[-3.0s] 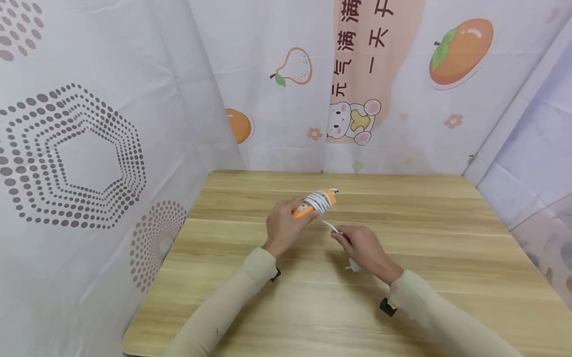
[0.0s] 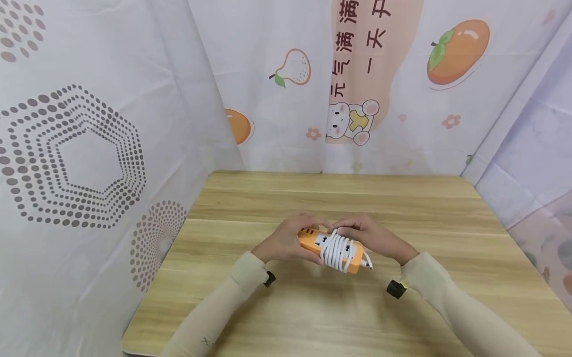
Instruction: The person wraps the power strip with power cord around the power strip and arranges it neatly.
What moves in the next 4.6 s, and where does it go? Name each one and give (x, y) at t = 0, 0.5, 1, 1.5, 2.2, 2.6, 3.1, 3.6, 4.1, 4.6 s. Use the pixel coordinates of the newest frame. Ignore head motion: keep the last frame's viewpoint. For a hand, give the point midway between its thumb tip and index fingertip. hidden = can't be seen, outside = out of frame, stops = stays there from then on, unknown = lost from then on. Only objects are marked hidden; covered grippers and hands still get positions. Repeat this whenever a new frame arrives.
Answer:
orange power strip with white cord: (334, 250) (324, 225) (321, 251) (326, 258) (328, 256) (333, 264) (331, 252) (327, 245) (325, 238) (325, 236)
left hand: (326, 250) (317, 223) (309, 244) (313, 254) (315, 255) (315, 263) (316, 255) (316, 249) (315, 242) (313, 237)
right hand: (332, 232) (335, 222) (326, 216) (322, 224) (320, 226) (328, 238) (329, 229) (325, 228) (329, 234) (328, 233)

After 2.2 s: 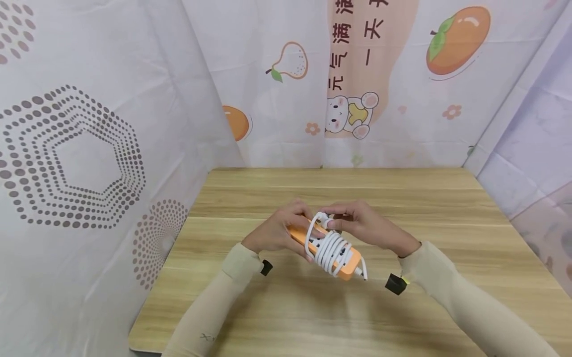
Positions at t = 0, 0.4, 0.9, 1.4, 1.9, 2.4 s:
orange power strip with white cord: (329, 251) (334, 259) (331, 247) (328, 240) (325, 233) (325, 231)
left hand: (315, 251) (316, 259) (317, 251) (317, 244) (316, 238) (314, 233)
right hand: (320, 222) (329, 233) (329, 224) (326, 223) (330, 229) (329, 228)

